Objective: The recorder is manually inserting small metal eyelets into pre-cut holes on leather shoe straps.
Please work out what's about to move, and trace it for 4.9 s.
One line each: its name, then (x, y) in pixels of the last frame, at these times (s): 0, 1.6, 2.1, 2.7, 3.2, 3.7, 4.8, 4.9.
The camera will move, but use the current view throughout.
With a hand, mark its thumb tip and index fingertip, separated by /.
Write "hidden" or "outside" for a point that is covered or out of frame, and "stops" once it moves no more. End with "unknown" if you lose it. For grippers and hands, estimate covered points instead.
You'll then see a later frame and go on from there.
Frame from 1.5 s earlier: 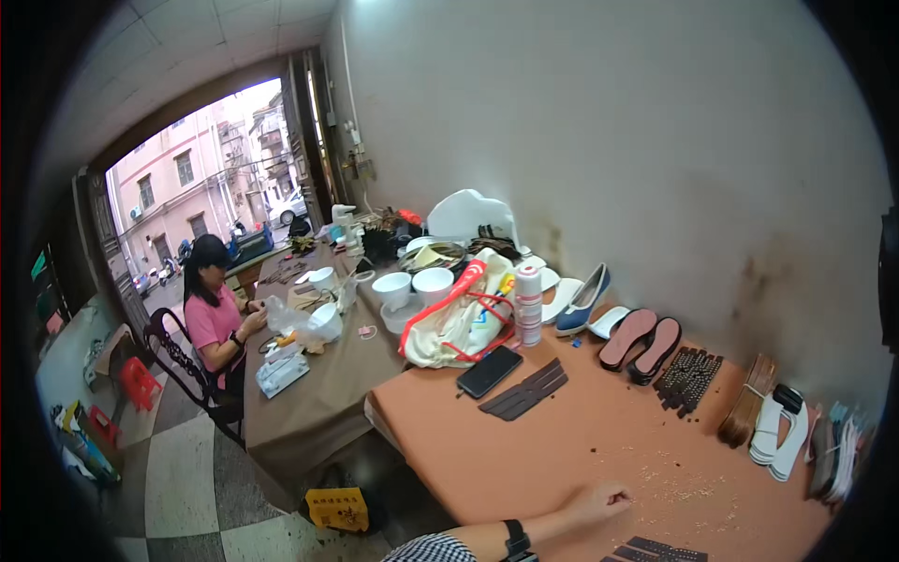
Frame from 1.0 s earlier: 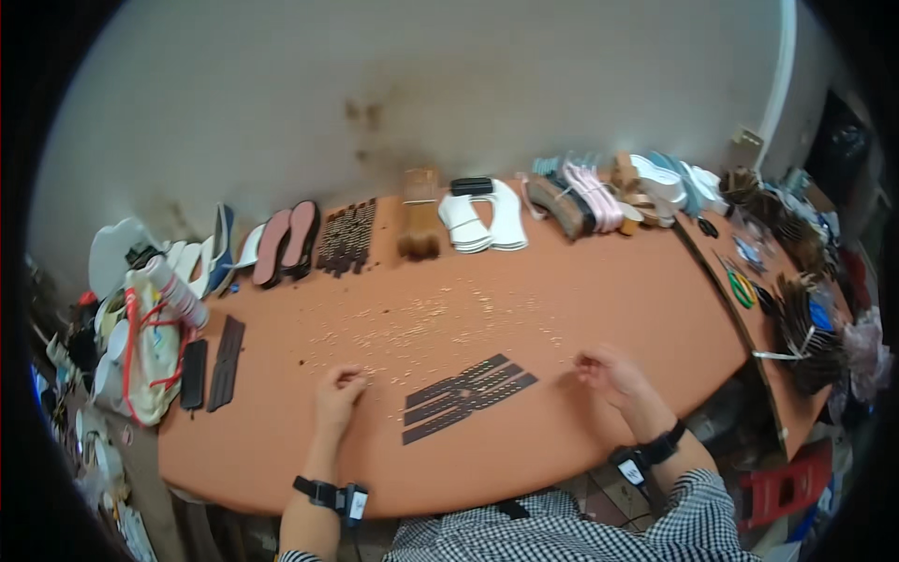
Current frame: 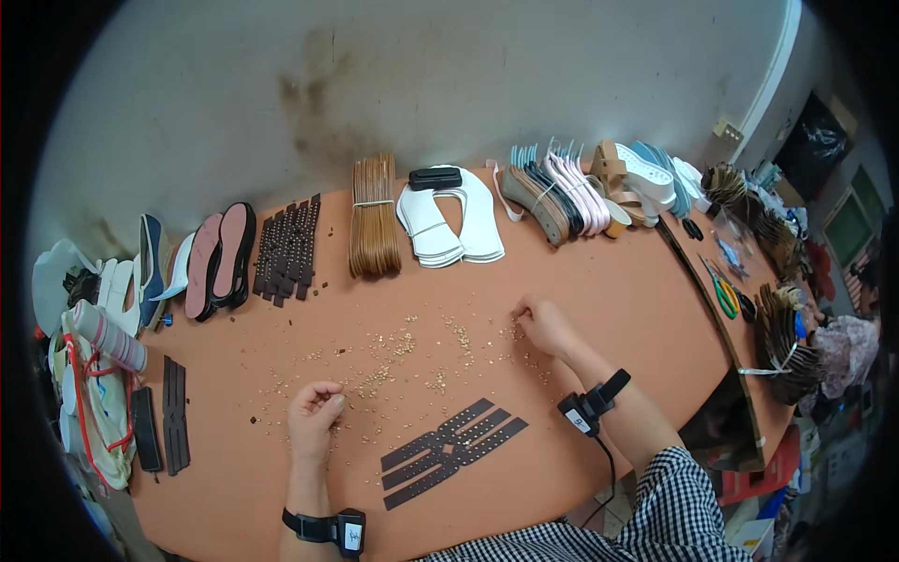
left hand: (340, 396)/(335, 388) (352, 396)/(350, 388) stops
right hand: (523, 318)/(518, 316) (522, 330)/(519, 325) (511, 335)/(506, 334) (514, 344)/(507, 342) (507, 340)/(506, 337) (510, 341)/(505, 338) (492, 357)/(486, 353) (492, 357)/(486, 353)

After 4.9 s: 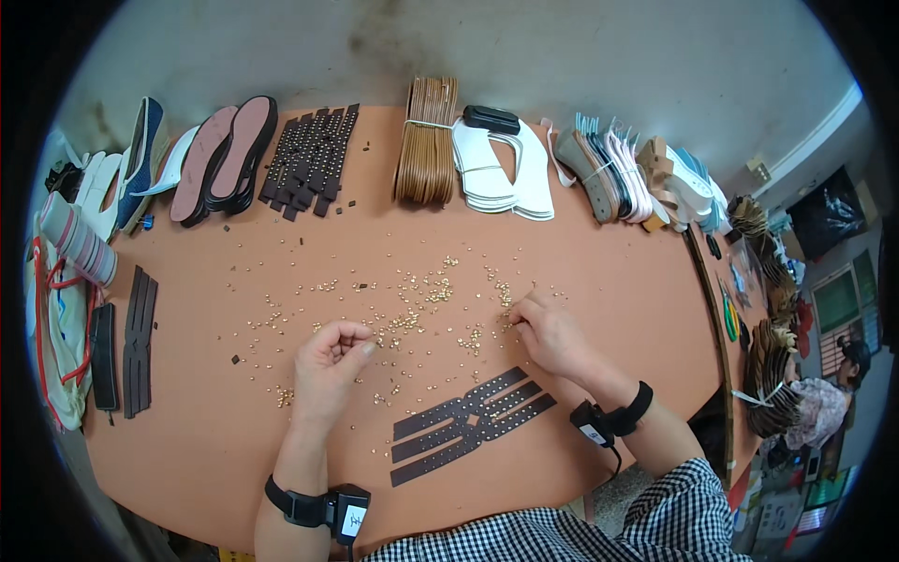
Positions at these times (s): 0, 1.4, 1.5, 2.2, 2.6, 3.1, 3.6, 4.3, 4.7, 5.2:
right hand: (523, 323)/(517, 318) (519, 319)/(516, 315) (520, 317)/(516, 313) (516, 319)/(509, 312) (517, 314)/(513, 310) (536, 399)/(540, 396) (551, 365)/(553, 363) (546, 359)/(548, 353) (548, 360)/(550, 353) (525, 412)/(530, 406)

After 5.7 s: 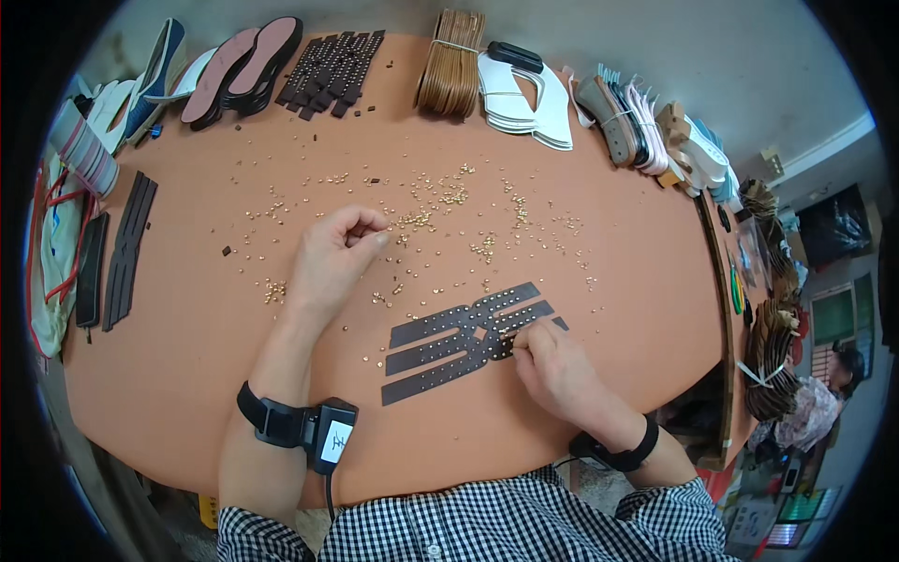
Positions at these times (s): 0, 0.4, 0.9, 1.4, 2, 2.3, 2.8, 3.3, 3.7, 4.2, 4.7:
dark brown perforated leather shoe strap: (479, 336) (479, 336) (479, 336) (479, 336) (479, 336) (479, 336) (479, 336) (479, 336) (480, 335) (515, 338) (515, 338)
left hand: (382, 237)/(385, 229) (385, 238)/(388, 227) (386, 238)/(389, 228) (384, 242)/(388, 233) (382, 244)/(382, 238) (379, 246)/(381, 236) (379, 253)/(381, 242) (401, 352)/(394, 323) (408, 342)/(396, 330) (455, 329)/(448, 316) (453, 327)/(445, 312)
right hand: (520, 353)/(525, 345) (508, 344)/(514, 335) (506, 344)/(511, 335) (500, 344)/(507, 334) (507, 323)/(512, 319) (551, 248)/(551, 246) (540, 245)/(545, 241) (538, 245)/(542, 244) (543, 242)/(546, 240) (573, 315)/(570, 315) (557, 337)/(557, 330)

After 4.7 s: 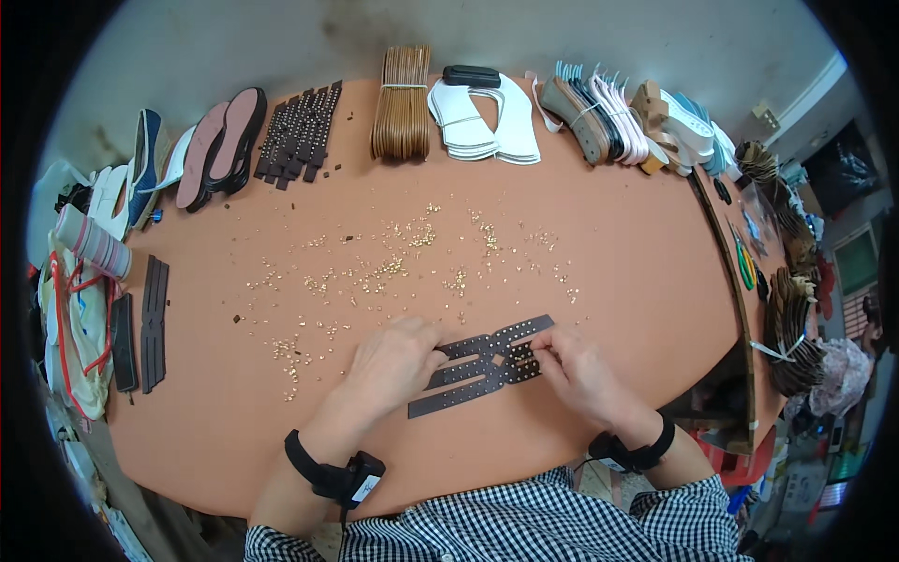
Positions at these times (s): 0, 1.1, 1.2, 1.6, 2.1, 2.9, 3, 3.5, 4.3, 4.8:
dark brown perforated leather shoe strap: (497, 361) (494, 360) (493, 360) (495, 360) (495, 358) (497, 360) (495, 360) (497, 359) (493, 360) (478, 359)
left hand: (440, 357)/(432, 344) (434, 360)/(432, 347) (435, 360)/(432, 347) (432, 360)/(433, 345) (434, 360)/(431, 346) (431, 359)/(430, 349) (431, 360)/(428, 348) (428, 356)/(430, 344) (427, 356)/(430, 345) (405, 352)/(409, 344)
right hand: (541, 354)/(539, 347) (514, 363)/(511, 357) (514, 363)/(512, 358) (515, 363)/(513, 360) (512, 357)/(514, 353) (511, 365)/(512, 357) (511, 363)/(513, 355) (525, 344)/(523, 338) (542, 359)/(542, 353) (524, 292)/(524, 288)

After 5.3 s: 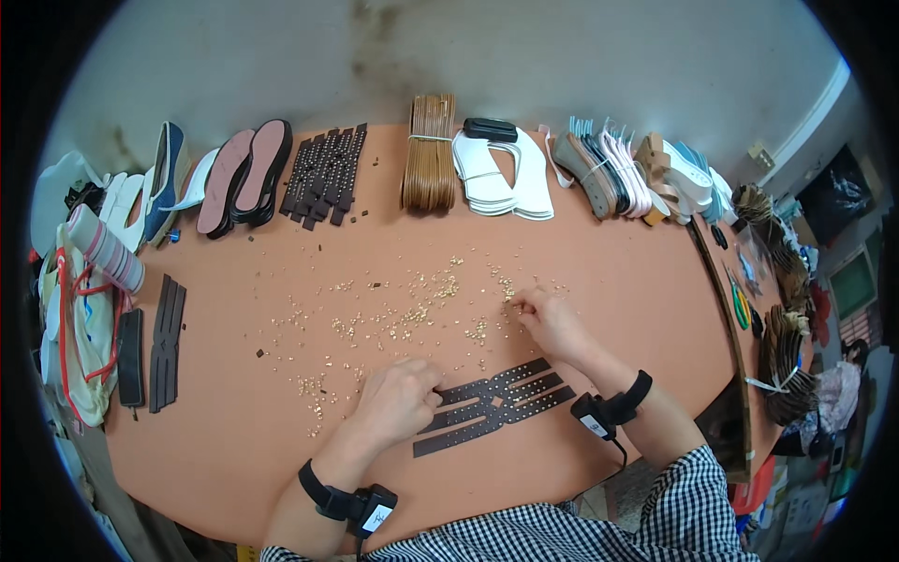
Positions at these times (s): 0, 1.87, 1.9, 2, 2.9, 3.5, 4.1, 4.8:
right hand: (523, 315)/(519, 311) (522, 322)/(519, 318) (522, 323)/(518, 319) (522, 321)/(518, 316) (529, 283)/(523, 280) (521, 291)/(517, 285) (530, 286)/(525, 281) (518, 283)/(513, 280)

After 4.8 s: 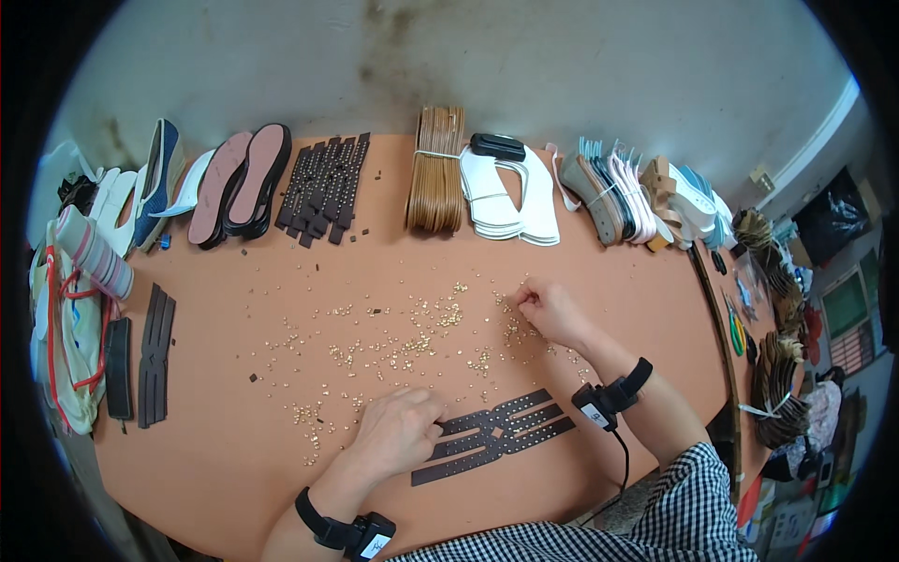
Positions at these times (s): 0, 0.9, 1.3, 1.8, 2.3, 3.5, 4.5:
right hand: (520, 310)/(515, 306) (525, 306)/(514, 301) (521, 310)/(512, 306) (516, 300)/(510, 297) (505, 291)/(502, 290) (515, 312)/(521, 308) (508, 437)/(510, 430)

